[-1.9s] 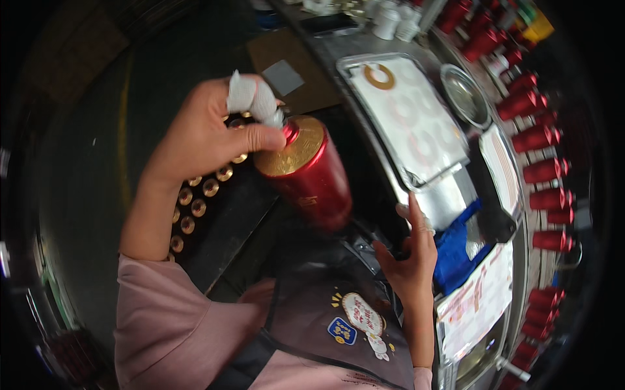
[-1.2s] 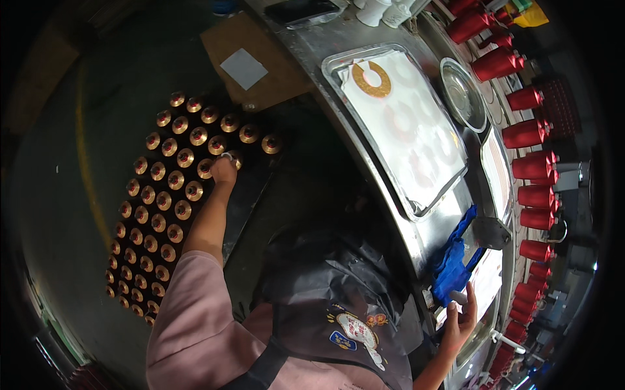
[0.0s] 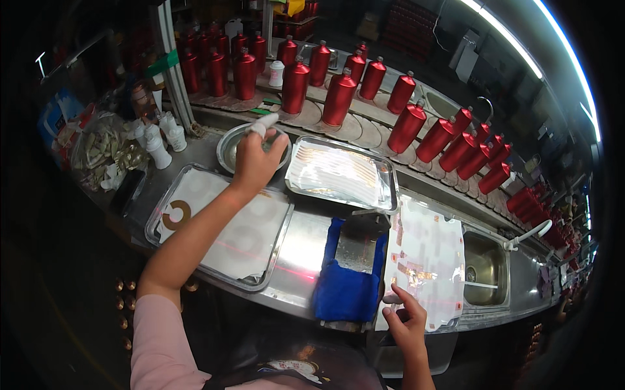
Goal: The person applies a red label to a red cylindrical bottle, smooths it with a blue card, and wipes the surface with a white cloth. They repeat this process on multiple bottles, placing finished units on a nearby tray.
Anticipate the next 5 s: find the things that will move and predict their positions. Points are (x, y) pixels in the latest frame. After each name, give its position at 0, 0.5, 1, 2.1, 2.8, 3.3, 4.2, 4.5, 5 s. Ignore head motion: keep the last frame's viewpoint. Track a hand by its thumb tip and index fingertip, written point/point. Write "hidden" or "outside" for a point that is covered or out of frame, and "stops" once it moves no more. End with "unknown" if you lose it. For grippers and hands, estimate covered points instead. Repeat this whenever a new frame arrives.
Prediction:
plain red bottle: (295, 88) (296, 89) (322, 94) (260, 227) (282, 236) (296, 242) (309, 248) stops
red bottle with gold base stripe: (406, 128) (406, 128) (406, 128) (421, 139) (428, 165) (424, 171) (400, 167) (385, 156) (358, 157)
blue smoothing card: hidden hidden (416, 271) (438, 147) (450, 178) (448, 181) (445, 174) (434, 175) hidden
left hand: (282, 137)/(272, 117) (326, 62)/(302, 50) (346, 69)/(333, 68) (255, 162)/(271, 160) (295, 196)/(294, 189) (323, 227)/(317, 210) (372, 180)/(344, 119) (404, 184)/(393, 121) (379, 186)/(385, 126)
right hand: (384, 311)/(392, 286) (411, 294)/(420, 277) (412, 253)/(419, 233) (432, 121)/(434, 127) (468, 155)/(450, 151) (464, 157)/(448, 150) (458, 151)/(435, 139) (432, 158)/(416, 116) (411, 177)/(409, 118)

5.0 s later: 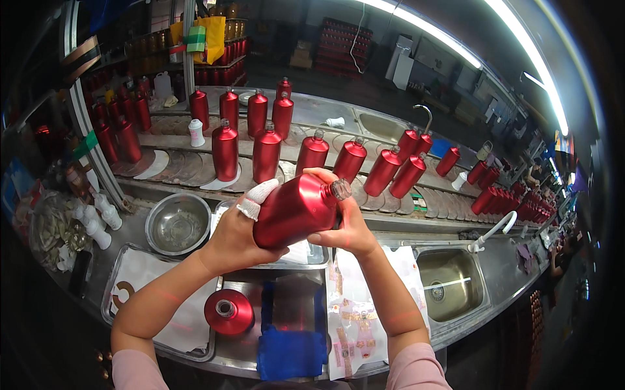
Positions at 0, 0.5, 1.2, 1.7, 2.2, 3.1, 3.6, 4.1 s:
red bottle with gold base stripe: (296, 211) (274, 208) (265, 204) (272, 204) (288, 225) (286, 227) (372, 188) (376, 181)
blue smoothing card: hidden hidden hidden (327, 247) (343, 262) (337, 258) (395, 215) (382, 191)
left hand: (284, 251)/(277, 186) (256, 227)/(251, 182) (255, 208)/(259, 189) (259, 231)/(245, 181) (271, 258)/(252, 198) (270, 266)/(255, 203) (258, 248)/(238, 178) (191, 264)/(171, 221)
right hand: (305, 241)/(307, 170) (292, 245)/(303, 177) (274, 238)/(293, 184) (324, 211)/(306, 208) (351, 226)/(324, 218) (350, 216)/(321, 216) (402, 178)/(390, 183) (376, 169)/(396, 164)

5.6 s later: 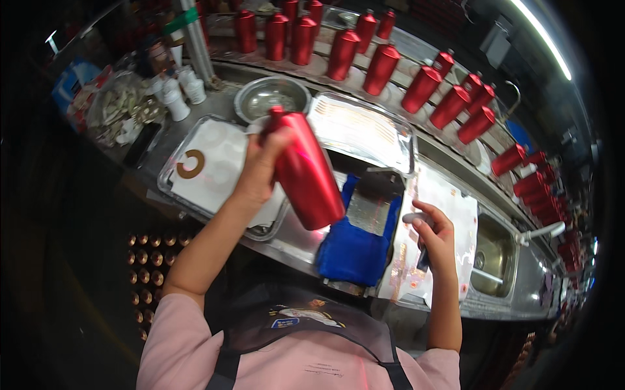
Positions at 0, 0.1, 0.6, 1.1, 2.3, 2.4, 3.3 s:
plain red bottle: (305, 171) (322, 177) (330, 208) stops
blue smoothing card: (423, 259) (420, 262) (410, 273) (411, 279) (423, 266) (422, 258) (479, 200)
white sheet with one gold ring decal: (223, 171) (223, 171) (223, 171) (231, 167) (208, 119) (195, 101) (520, 123)
left hand: (290, 132)/(293, 123) (331, 176)/(317, 131) (303, 217)/(314, 162) (259, 223)/(269, 191) (193, 86)/(200, 66) (187, 50)/(195, 30) (410, 114)/(368, 70)
right hand: (414, 222)/(414, 204) (408, 226)/(407, 208) (401, 237)/(401, 220) (404, 243)/(404, 226) (421, 221)/(427, 192) (418, 210)/(428, 174) (511, 161)/(515, 131)

